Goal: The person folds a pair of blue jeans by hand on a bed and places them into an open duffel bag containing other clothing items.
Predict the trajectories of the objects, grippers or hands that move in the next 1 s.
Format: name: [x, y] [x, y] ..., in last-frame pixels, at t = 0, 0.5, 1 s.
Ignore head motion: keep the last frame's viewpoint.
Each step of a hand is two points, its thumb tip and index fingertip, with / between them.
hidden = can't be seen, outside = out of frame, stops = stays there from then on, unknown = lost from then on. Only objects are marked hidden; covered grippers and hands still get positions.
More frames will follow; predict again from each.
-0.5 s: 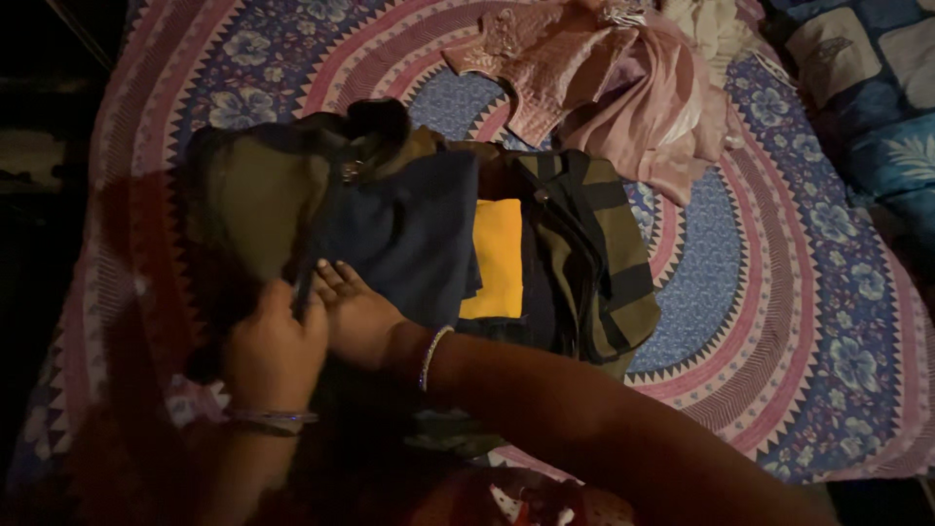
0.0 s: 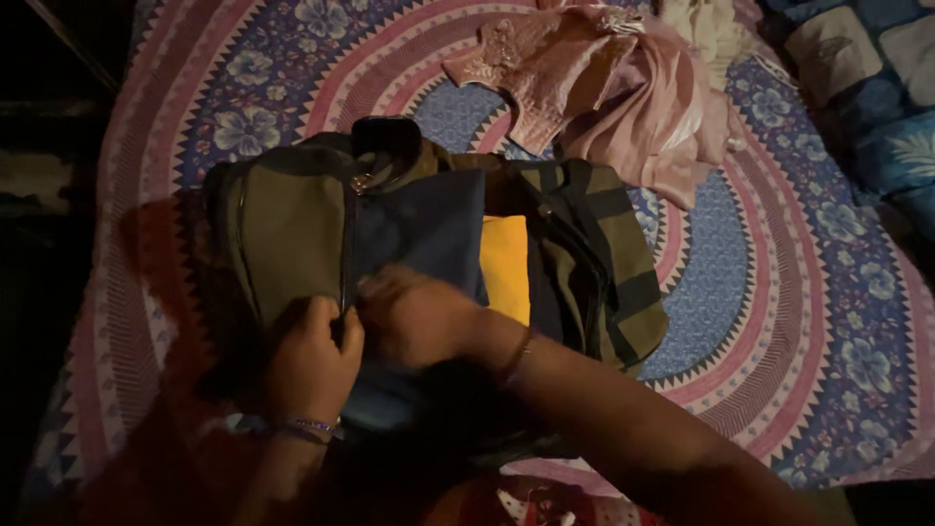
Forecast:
left hand: [355, 311]/[334, 308] [368, 293]/[339, 273] [341, 282]/[322, 255]
right hand: [392, 338]/[374, 320] [443, 273]/[493, 236] [437, 274]/[459, 258]

